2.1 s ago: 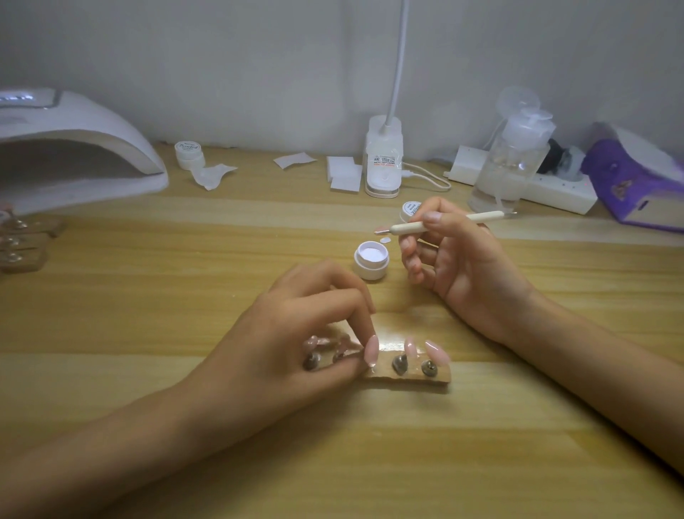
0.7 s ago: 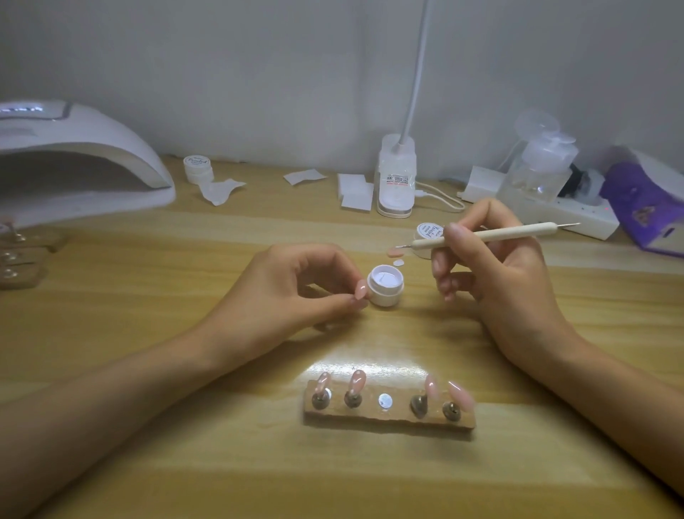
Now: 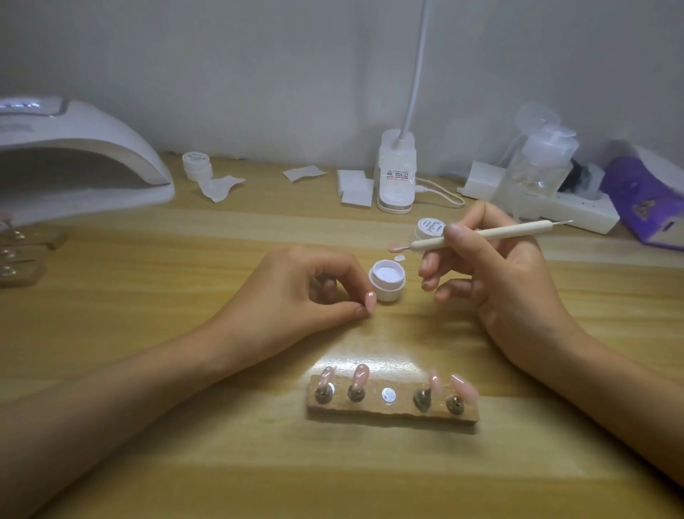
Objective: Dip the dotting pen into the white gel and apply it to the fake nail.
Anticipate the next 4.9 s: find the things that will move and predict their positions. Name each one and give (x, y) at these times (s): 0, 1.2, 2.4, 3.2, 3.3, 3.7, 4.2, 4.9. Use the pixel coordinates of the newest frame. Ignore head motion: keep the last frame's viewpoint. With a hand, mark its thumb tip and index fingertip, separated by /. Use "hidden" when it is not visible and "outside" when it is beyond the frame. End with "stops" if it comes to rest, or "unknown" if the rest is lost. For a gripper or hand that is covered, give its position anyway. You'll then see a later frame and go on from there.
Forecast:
white dotting pen: (482, 235) (451, 265) stops
right hand: (447, 224)/(458, 245) (408, 264)/(422, 278) (414, 259)/(427, 274) (407, 270)/(422, 285) (407, 269)/(423, 284) (405, 270)/(421, 285) (405, 271)/(420, 284) (411, 266)/(425, 279)

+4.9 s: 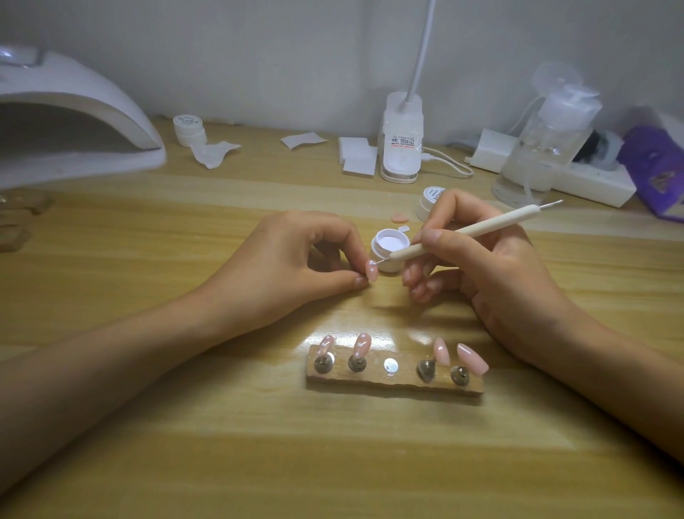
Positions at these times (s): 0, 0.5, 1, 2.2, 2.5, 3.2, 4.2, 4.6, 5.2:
white dotting pen: (465, 232) (462, 239) (460, 239) (462, 235) (461, 235) (493, 207) (509, 190) (497, 194) (489, 212)
right hand: (417, 232)/(433, 245) (414, 242)/(430, 255) (410, 244)/(426, 258) (413, 236)/(430, 249) (412, 237)/(430, 250) (442, 196)/(460, 218) (471, 170)/(472, 193) (460, 180)/(466, 204) (436, 210)/(453, 226)

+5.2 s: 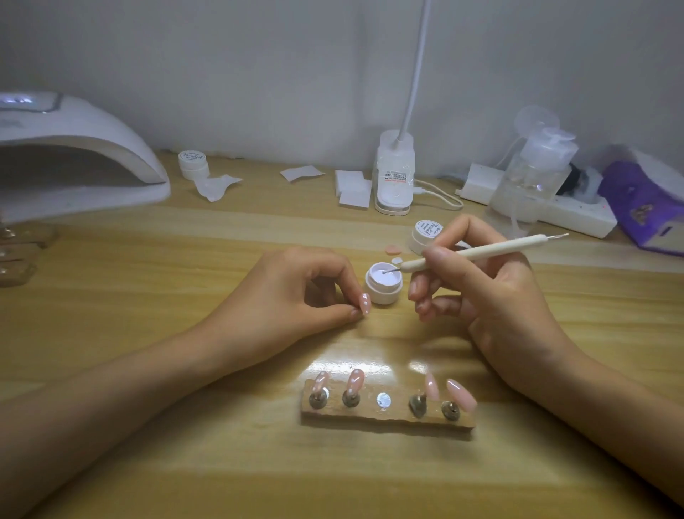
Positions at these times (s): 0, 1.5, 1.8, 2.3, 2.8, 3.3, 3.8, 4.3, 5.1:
white dotting pen: (473, 253) (447, 273) (454, 269) (462, 266) (450, 275) (449, 276) (462, 270) (453, 270) (451, 269)
right hand: (424, 249)/(440, 264) (398, 277)/(412, 288) (404, 271)/(418, 284) (410, 260)/(425, 276) (398, 284)/(413, 295) (393, 283)/(412, 293) (408, 269)/(424, 285) (402, 269)/(416, 284) (400, 271)/(413, 286)

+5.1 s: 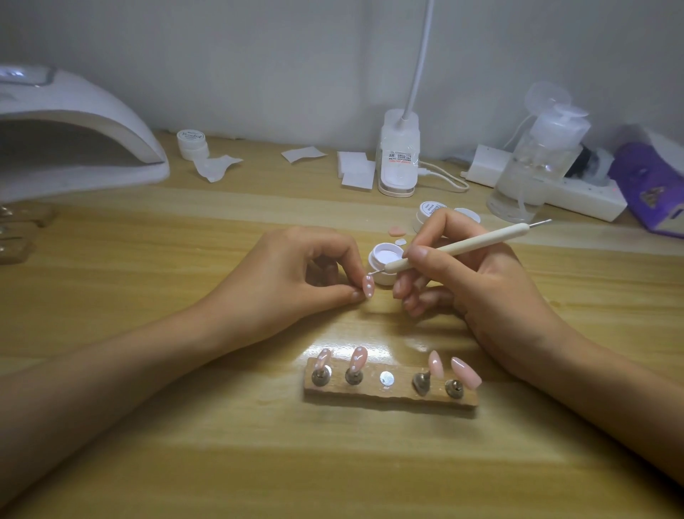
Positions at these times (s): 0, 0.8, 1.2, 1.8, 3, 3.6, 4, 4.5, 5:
white dotting pen: (457, 247) (478, 231) (494, 218) (491, 220) (495, 218) (474, 220) (457, 229) (480, 216) (500, 209)
pink fake nail on metal stand: (368, 287) (365, 286) (410, 310) (390, 357) hidden (384, 359) stops
pink fake nail on metal stand: (433, 367) (433, 367) (433, 367) (433, 367) (427, 377) (373, 239) (374, 266) (369, 268) (370, 286)
left hand: (366, 297)/(367, 297) (364, 300)/(364, 297) (421, 334)/(408, 323) (394, 380)/(392, 370) (444, 383)/(437, 379) (390, 252)/(380, 241) (378, 275)/(380, 272) (362, 278)/(372, 276) (367, 296)/(371, 293)
right hand: (405, 249)/(418, 264) (435, 224)/(439, 243) (457, 201)/(464, 222) (453, 203)/(461, 221) (461, 207)/(464, 222) (430, 211)/(450, 232) (411, 225)/(436, 242) (440, 206)/(453, 226) (456, 195)/(464, 213)

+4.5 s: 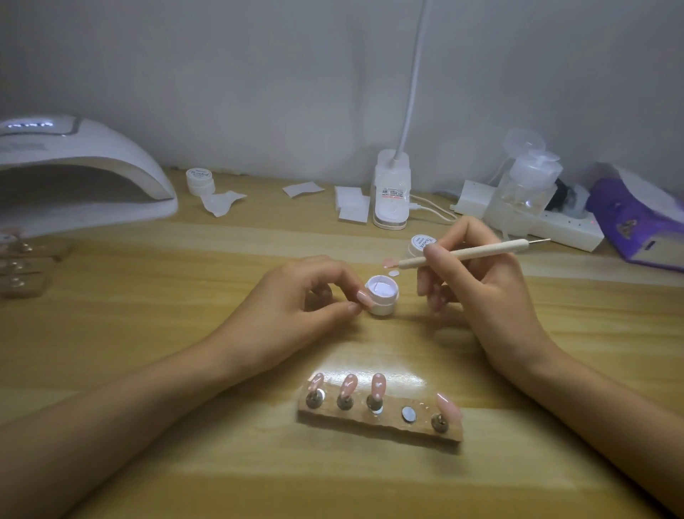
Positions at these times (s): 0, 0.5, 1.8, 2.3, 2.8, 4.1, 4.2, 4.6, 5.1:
white dotting pen: (463, 254) (480, 249) (444, 277) (441, 280) (444, 278) (442, 284) (442, 284) (442, 284) (450, 282)
pink fake nail on metal stand: (364, 300) (365, 317) stops
left hand: (358, 309)/(367, 308) (362, 326)/(366, 324) stops
right hand: (427, 244)/(439, 262) (441, 236)/(449, 251) (399, 277)/(419, 290) (404, 282)/(414, 292) (400, 279)/(418, 290) (399, 285)/(415, 298) (399, 285)/(414, 298) (401, 284)/(416, 297) (402, 279)/(420, 291)

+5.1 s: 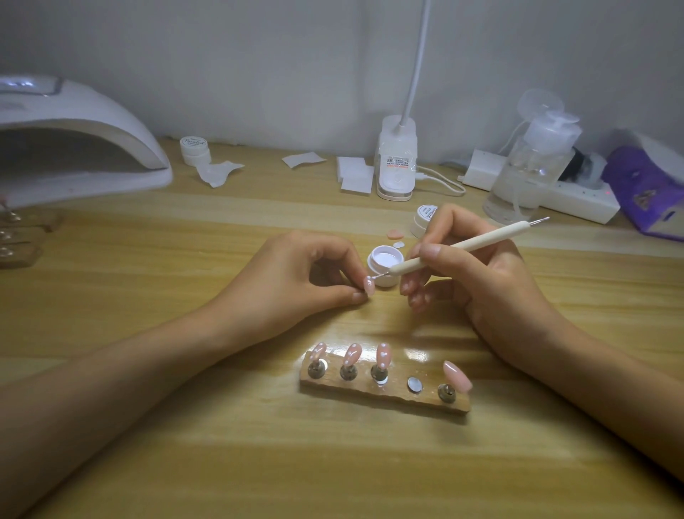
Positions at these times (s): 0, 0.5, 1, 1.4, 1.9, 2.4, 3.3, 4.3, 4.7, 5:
white dotting pen: (461, 247) (450, 254) (449, 254) (457, 249) (477, 231) (493, 219) (494, 218) (494, 217) (569, 166) (549, 227)
pink fake nail on metal stand: (369, 287) (370, 287) (369, 286) (369, 287) (368, 277) (432, 376) (460, 391) stops
pink fake nail on metal stand: (455, 378) (455, 378) (455, 378) (455, 378) (455, 378) (455, 378) (456, 381) (456, 295) (330, 278) (338, 304)
left hand: (367, 298)/(371, 294) (367, 300)/(371, 294) (367, 298)/(371, 293) (367, 298)/(371, 293) (371, 290)/(369, 284) (444, 385)/(439, 377) (474, 381)/(453, 360) (457, 302)/(455, 292) (350, 290)/(337, 285) (357, 309)/(337, 301)
right hand: (409, 246)/(429, 256) (403, 259)/(422, 270) (403, 259)/(420, 270) (411, 252)/(428, 263) (440, 224)/(460, 238) (468, 206)/(482, 218) (466, 205)/(481, 219) (467, 206)/(479, 220) (522, 144)/(488, 128) unknown

